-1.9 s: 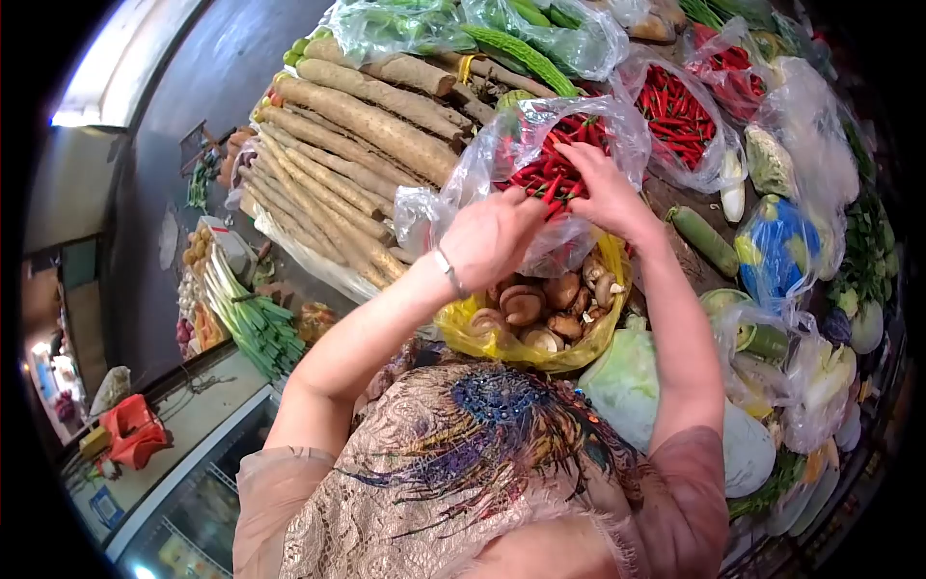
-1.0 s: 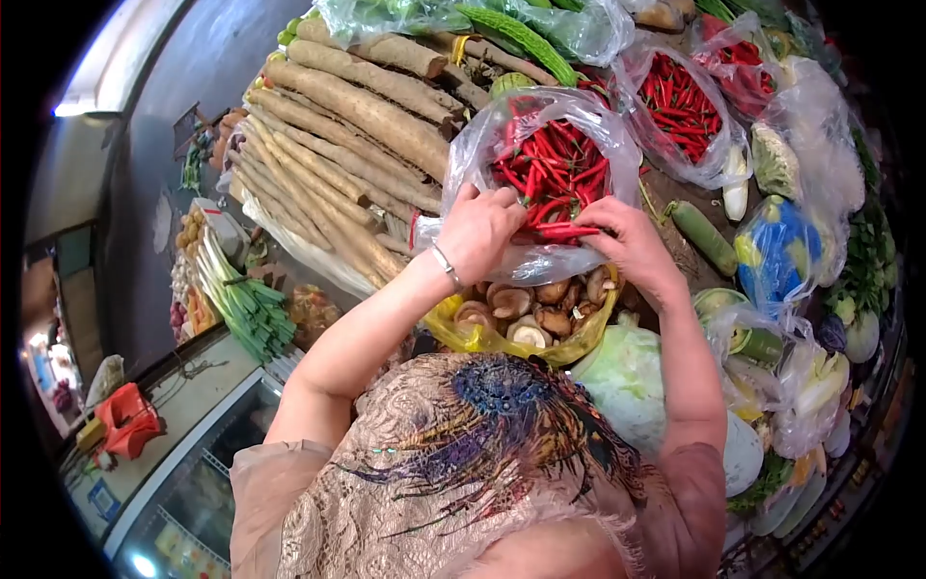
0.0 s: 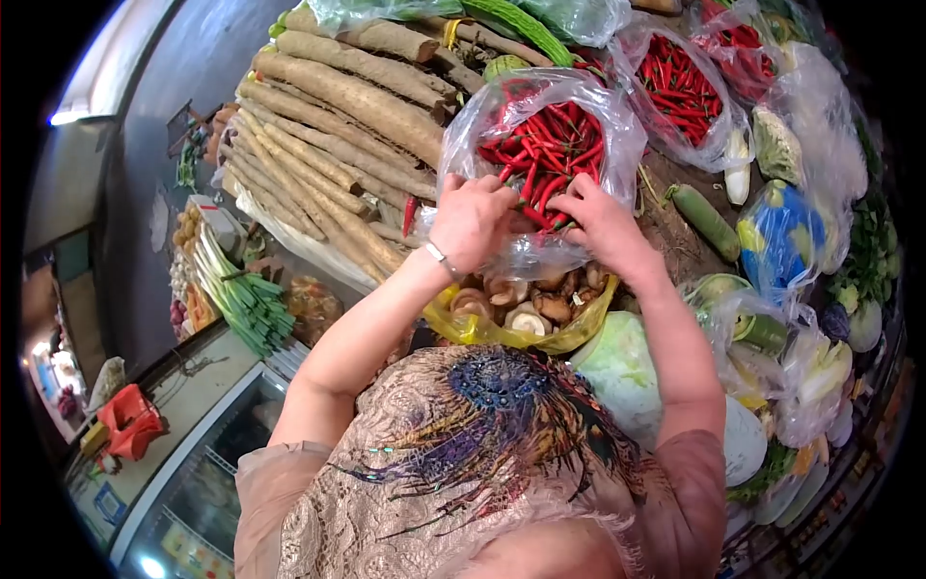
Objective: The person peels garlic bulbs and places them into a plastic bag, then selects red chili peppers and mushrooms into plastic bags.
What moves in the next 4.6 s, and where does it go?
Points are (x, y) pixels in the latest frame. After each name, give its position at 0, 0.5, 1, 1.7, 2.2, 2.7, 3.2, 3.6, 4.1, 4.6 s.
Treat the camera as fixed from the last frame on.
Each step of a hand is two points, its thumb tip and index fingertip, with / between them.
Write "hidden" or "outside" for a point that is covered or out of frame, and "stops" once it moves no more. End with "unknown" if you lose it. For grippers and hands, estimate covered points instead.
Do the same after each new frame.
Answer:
clear plastic bag: (540, 166) (536, 163) (542, 163) (544, 160) (537, 155) (557, 146) (559, 144) (558, 131) (555, 154) (540, 159)
handful of red chili peppers: hidden hidden hidden (551, 201) (567, 210) (773, 159) (702, 115) hidden hidden hidden
left hand: (511, 219)/(507, 208) (485, 202)/(489, 188) (506, 180)/(521, 163) (512, 193)/(524, 180) (523, 209)/(542, 157) (548, 162)/(557, 157) (543, 153)/(551, 149) (618, 150)/(642, 139) (522, 152)/(538, 130) (510, 149)/(514, 141)
right hand: (571, 225)/(558, 204) (556, 204)/(536, 183) (574, 210)/(563, 185) (565, 194)/(545, 167) (564, 217)/(546, 186) (794, 149)/(799, 130) (701, 109)/(714, 94) (787, 171)/(786, 148) (575, 157)/(563, 131) (568, 151)/(560, 128)

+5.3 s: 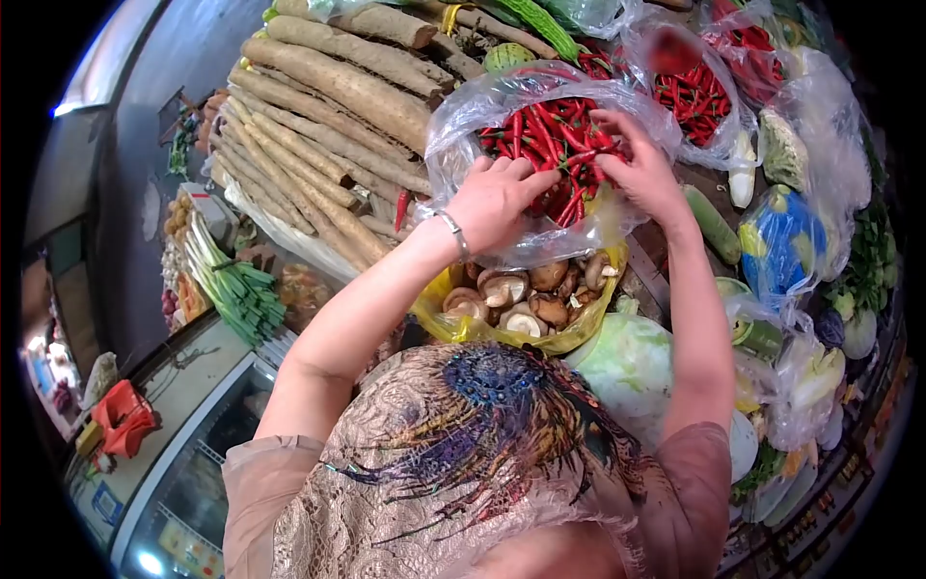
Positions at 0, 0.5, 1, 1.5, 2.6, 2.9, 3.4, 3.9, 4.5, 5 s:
clear plastic bag: (550, 162) (542, 162) (543, 169) (555, 175) (555, 175) (555, 175) (555, 175) (563, 181) (681, 203) (711, 267)
handful of red chili peppers: hidden (577, 195) (648, 185) (699, 189) (782, 132) (708, 103) hidden hidden hidden hidden
handful of red chili peppers: hidden hidden (537, 125) (572, 133) (787, 87) (741, 90) hidden hidden hidden hidden
left hand: (521, 209)/(555, 177) (494, 175)/(512, 145) (538, 154)/(559, 144) (575, 143)/(579, 117) (779, 61)/(784, 76) (707, 107)/(707, 92) (515, 173)/(535, 151) (522, 233)/(521, 148) (628, 230)/(646, 197) (517, 242)/(537, 230)
right hand: (602, 151)/(598, 117) (582, 198)/(570, 185) (649, 180)/(637, 146) (723, 197)/(710, 140) (751, 119)/(799, 88) (724, 130)/(743, 116) (705, 76)/(721, 70) (620, 193)/(611, 163) (752, 211)/(737, 183) (748, 250)/(760, 222)

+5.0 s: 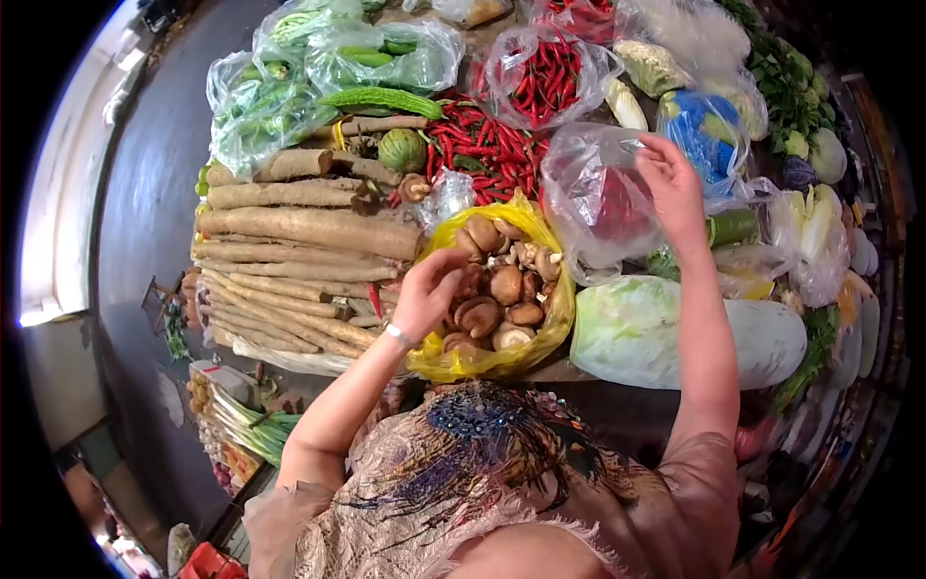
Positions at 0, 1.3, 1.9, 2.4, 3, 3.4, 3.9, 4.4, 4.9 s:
clear plastic bag: (600, 195) (756, 163) (492, 405) (487, 431) (529, 378) (478, 387) (401, 466) (379, 455) (333, 367)
left hand: (459, 274)/(470, 257) (446, 316)/(455, 287) (469, 418)/(486, 412) (436, 435)/(444, 418) (454, 474)/(445, 453) (465, 474)/(464, 460) (399, 466)/(401, 449) (380, 456)/(370, 449) (350, 391)/(329, 377)
right hand: (634, 163)/(635, 135) (808, 217)/(810, 188) (520, 385)/(533, 329) (501, 416)/(482, 404) (549, 369)/(559, 362) (504, 383)/(505, 363) (419, 461)/(404, 458) (398, 449)/(391, 435) (421, 441)/(416, 434)

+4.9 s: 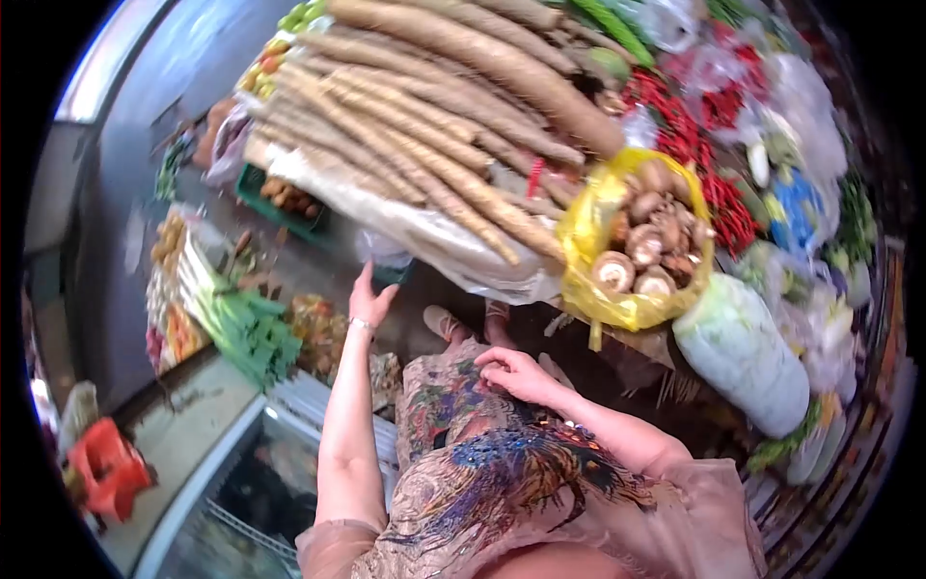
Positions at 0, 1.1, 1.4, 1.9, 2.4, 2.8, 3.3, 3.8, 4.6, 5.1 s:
few red chili peppers: hidden hidden hidden hidden (774, 217) (750, 212) (711, 144) (760, 118) hidden hidden
left hand: (392, 287)/(370, 260) (598, 180)/(609, 145) (547, 146)/(537, 113) (541, 133)/(522, 110) (538, 131)/(520, 110) (535, 133)/(516, 111) (540, 131)/(521, 109) (545, 130)/(527, 109) stops
right hand: (485, 374)/(476, 365) (759, 231)/(762, 217) (738, 218)/(741, 201) (765, 208)/(757, 197) (767, 215)/(767, 210) (749, 215)/(745, 214) (710, 149)/(714, 144) (760, 100)/(752, 101) (728, 134)/(728, 139) (733, 141)/(733, 144)

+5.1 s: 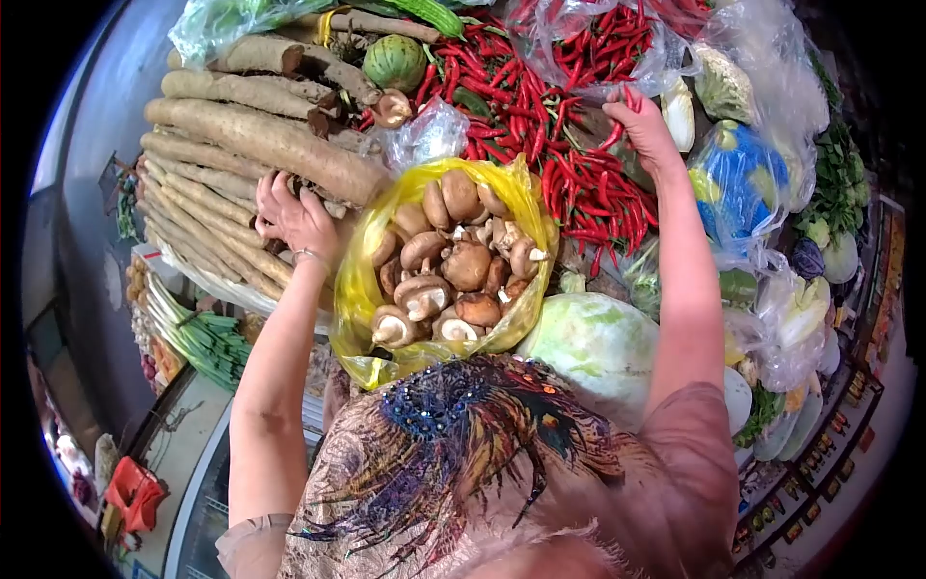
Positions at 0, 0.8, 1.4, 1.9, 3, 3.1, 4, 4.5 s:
small bunch of red chili peppers: (625, 110) (604, 174) (645, 194) (648, 179) (654, 171) (670, 156) (649, 135) (644, 154)
right hand: (606, 105)/(609, 109) (598, 190)/(606, 169) (632, 205)/(633, 193) (633, 184)/(630, 177) (641, 183)/(639, 172) (659, 165)/(658, 156) (642, 142)/(650, 134) (634, 168)/(629, 156)

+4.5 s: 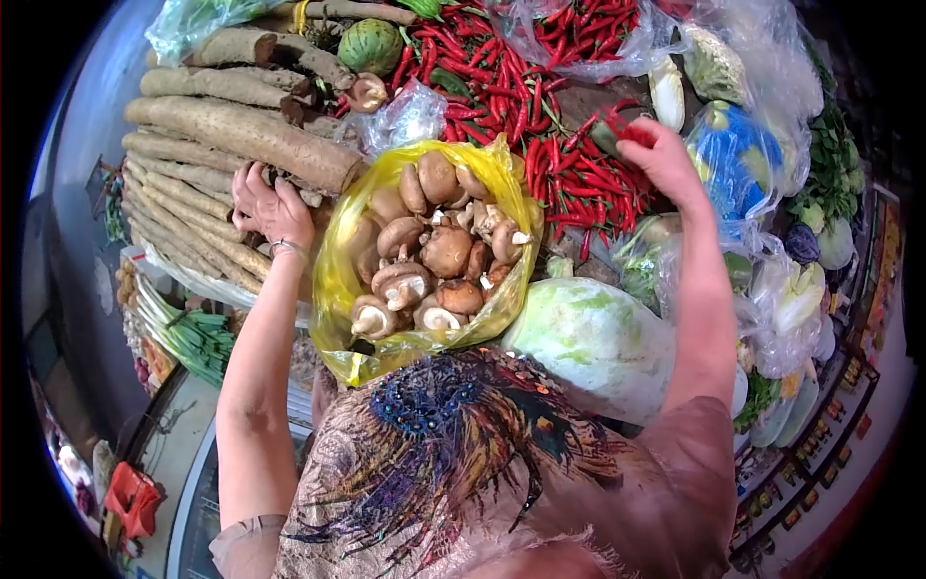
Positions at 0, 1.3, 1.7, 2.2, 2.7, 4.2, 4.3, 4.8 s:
bunch of red chili peppers: hidden hidden hidden hidden (634, 182) (643, 190) (622, 196) (613, 195)
right hand: (621, 146)/(616, 135) (558, 100)/(572, 95) (598, 123)/(603, 121) (598, 171)/(602, 165) (633, 194)/(638, 178) (640, 204)/(645, 190) (619, 212)/(631, 197) (614, 210)/(620, 190)

